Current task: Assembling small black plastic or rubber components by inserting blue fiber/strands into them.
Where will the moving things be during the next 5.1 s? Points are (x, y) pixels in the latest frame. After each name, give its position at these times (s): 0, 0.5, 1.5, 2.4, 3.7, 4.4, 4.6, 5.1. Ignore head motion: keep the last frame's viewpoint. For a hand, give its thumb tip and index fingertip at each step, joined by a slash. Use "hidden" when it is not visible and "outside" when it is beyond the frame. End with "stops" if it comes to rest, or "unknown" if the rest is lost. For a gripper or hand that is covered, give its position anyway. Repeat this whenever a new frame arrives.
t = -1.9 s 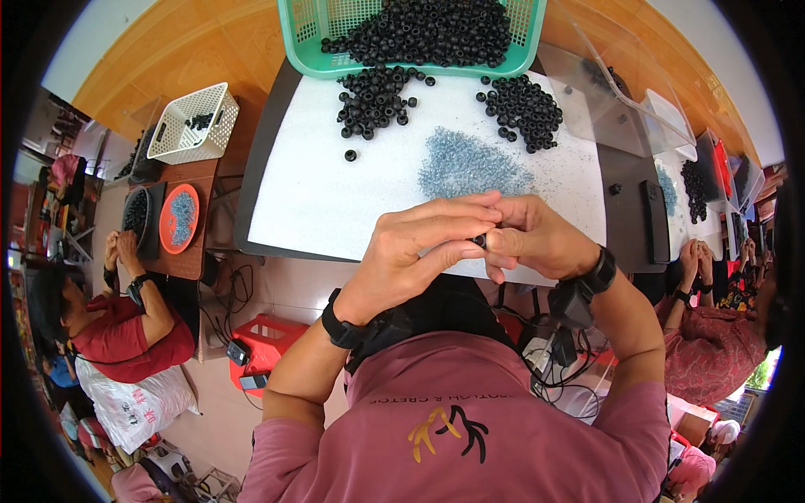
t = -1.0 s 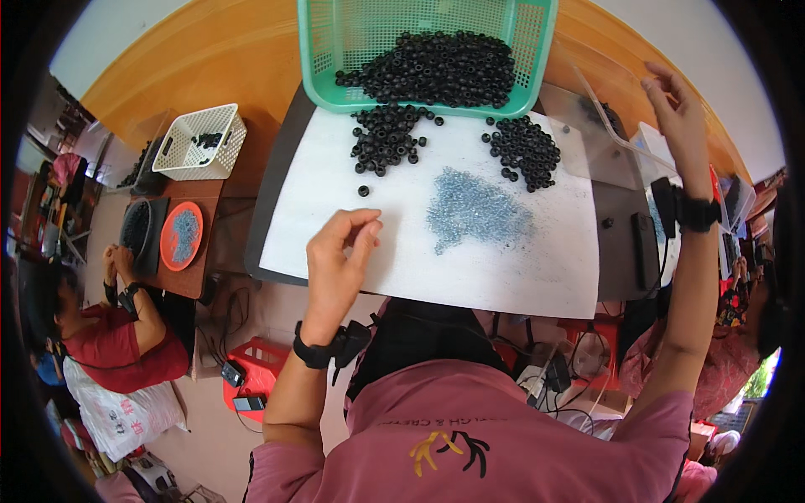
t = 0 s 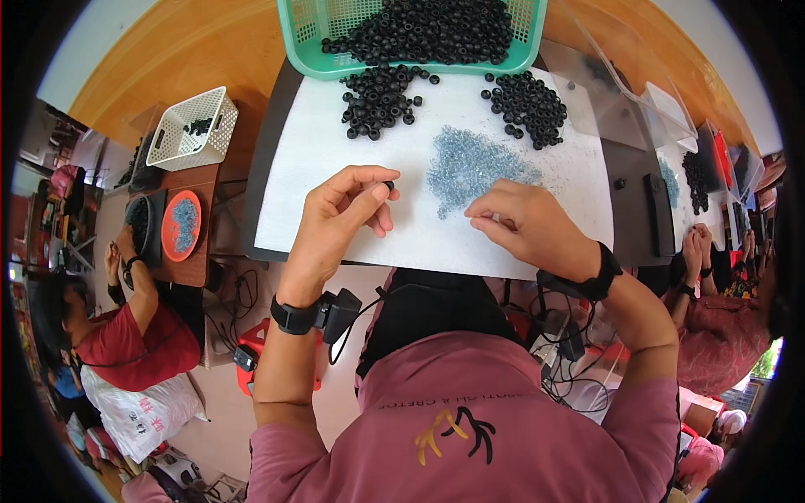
black round bead: (389, 186) (407, 225) (404, 211) (456, 218) (425, 193) (423, 196) (418, 193) (440, 203)
small black plug: hidden hidden hidden hidden hidden (423, 97) (425, 100) (462, 175)
left hand: (386, 191)/(393, 173) (405, 229)/(412, 215) (400, 217)/(403, 199) (455, 230)/(459, 203) (426, 203)/(427, 189) (427, 209)/(428, 191) (422, 205)/(423, 189) (440, 216)/(442, 190)
right hand: (482, 222)/(477, 217) (454, 215)/(451, 206) (461, 236)/(460, 227) (491, 220)/(480, 208) (471, 104)/(473, 102) (421, 102)/(422, 95) (434, 104)/(434, 98) (472, 181)/(463, 180)

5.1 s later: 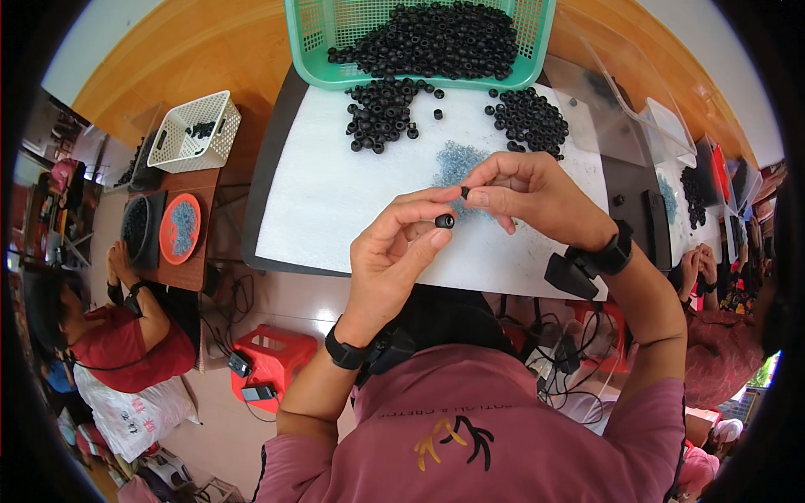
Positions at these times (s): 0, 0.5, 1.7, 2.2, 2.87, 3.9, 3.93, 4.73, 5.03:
black round bead: (444, 221) (452, 223) (446, 210) (453, 207) (458, 215) (486, 242) (486, 241) (496, 234) (499, 232)
small black plug: (465, 192) (476, 190) hidden (477, 191) (464, 216) hidden hidden hidden hidden
left hand: (443, 233)/(446, 207) (454, 234)/(455, 211) (443, 219)/(450, 199) (448, 215)/(453, 199) (458, 224)/(459, 204) (482, 255)/(496, 230) (482, 254)/(496, 229) (513, 261)/(530, 251) (471, 206)/(500, 188)
right hand: (475, 199)/(466, 198) (492, 189)/(478, 187) (481, 193)/(467, 188) (489, 195)/(471, 188) (478, 218)/(473, 210) (505, 240)/(465, 238) (505, 238)/(465, 236) (489, 275)/(476, 265) (484, 219)/(485, 225)

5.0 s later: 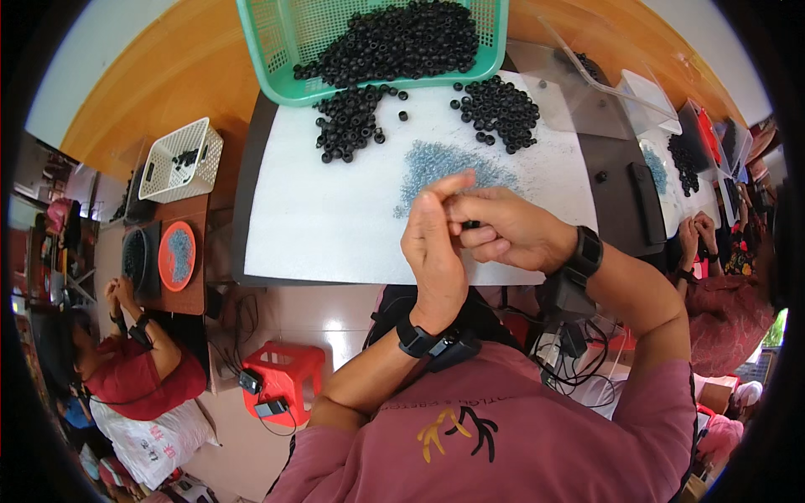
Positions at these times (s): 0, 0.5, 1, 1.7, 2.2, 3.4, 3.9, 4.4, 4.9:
black round bead: (470, 225) (428, 204) (389, 187) (406, 142) (414, 189) (378, 233) (391, 225) (399, 226) (409, 229)
small black plug: hidden hidden (412, 182) (378, 167) (398, 170) stops
left hand: (436, 202)/(466, 181) (371, 167)/(418, 137) (375, 160)/(416, 134) (312, 132)/(365, 115) (413, 205)/(411, 181) (390, 246)/(371, 229) (404, 235)/(382, 223) (415, 233)/(396, 222) (416, 244)/(403, 221)
right hand: (453, 213)/(455, 220) (429, 189)/(422, 173) (439, 185)/(422, 166) (408, 149)/(407, 137) (427, 181)/(418, 190) (395, 175)/(398, 169) (396, 219)/(392, 212) (411, 227)/(410, 219) (419, 223)/(410, 211)

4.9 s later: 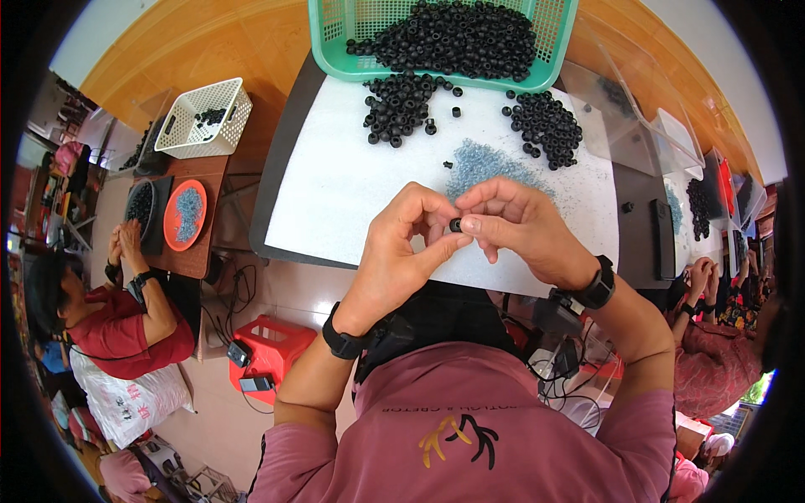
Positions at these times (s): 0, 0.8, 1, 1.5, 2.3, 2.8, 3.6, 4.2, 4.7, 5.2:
black round bead: (455, 225) (419, 225) (419, 222) (410, 211) (451, 203) (465, 200) (476, 217) (487, 228) (496, 232) (515, 209)
small black plug: (448, 165) (448, 165) (452, 167) (461, 172) (478, 181) (483, 202) (483, 217) hidden hidden hidden
left hand: (458, 241)/(451, 216) (419, 235)/(413, 217) (416, 235)/(414, 214) (406, 219)/(410, 202) (447, 211)/(457, 190) (460, 209)/(469, 194) (473, 226)/(477, 211) (486, 246)/(495, 221) (491, 245)/(500, 217) (491, 239)/(503, 206)
right hand: (470, 221)/(458, 208) (464, 160)/(464, 154) (446, 169)/(448, 165) (447, 168)/(449, 164) (484, 183)/(476, 176) (492, 208)/(486, 194) (495, 221)/(488, 210) (506, 217)/(477, 242) (512, 224)/(495, 243) (533, 204)/(514, 216)

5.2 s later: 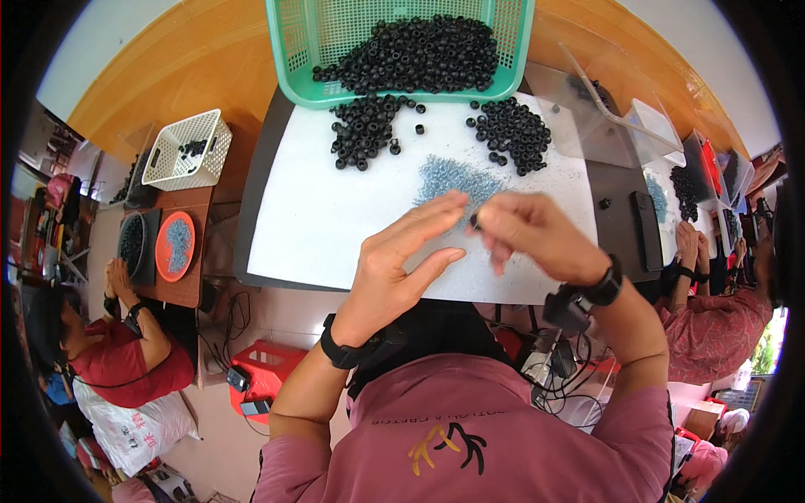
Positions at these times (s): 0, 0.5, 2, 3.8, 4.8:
black round bead: (419, 130) (419, 130) (402, 223) hidden (371, 193)
left hand: (455, 253)/(463, 219) (395, 217)/(396, 195) (406, 236)/(400, 212) unknown
right hand: (492, 215)/(477, 228) (605, 35)/(602, 27) (413, 219)/(404, 225) (418, 203)/(423, 198) (421, 167)/(416, 163)

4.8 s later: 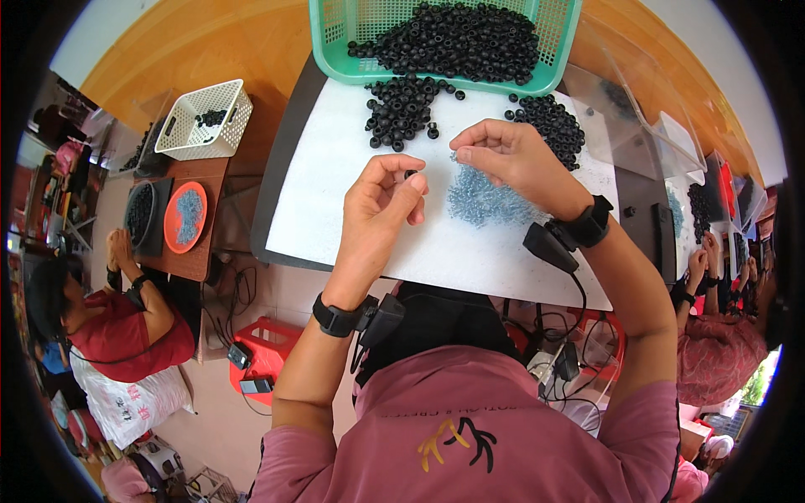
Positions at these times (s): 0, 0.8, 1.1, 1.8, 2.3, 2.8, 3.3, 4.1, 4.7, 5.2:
black round bead: (410, 175) hidden hidden hidden hidden (428, 173) hidden hidden (427, 174) (427, 174)
left hand: (418, 176)/(420, 165) (456, 165)/(453, 163) (449, 162)/(448, 171) (446, 167)/(446, 179) (447, 170)/(442, 167) (445, 170)/(441, 159) (440, 164)/(437, 170) (440, 164)/(436, 164) (441, 167)/(432, 162) (442, 171)/(437, 163)
right hand: (464, 153)/(457, 150) (471, 160)/(462, 156) (467, 157)/(455, 150) (456, 163)/(443, 157) (463, 147)/(452, 142) (456, 158)/(445, 148) (455, 163)/(444, 141) (454, 164)/(448, 155) (455, 151)/(447, 147) (451, 158)/(439, 148)

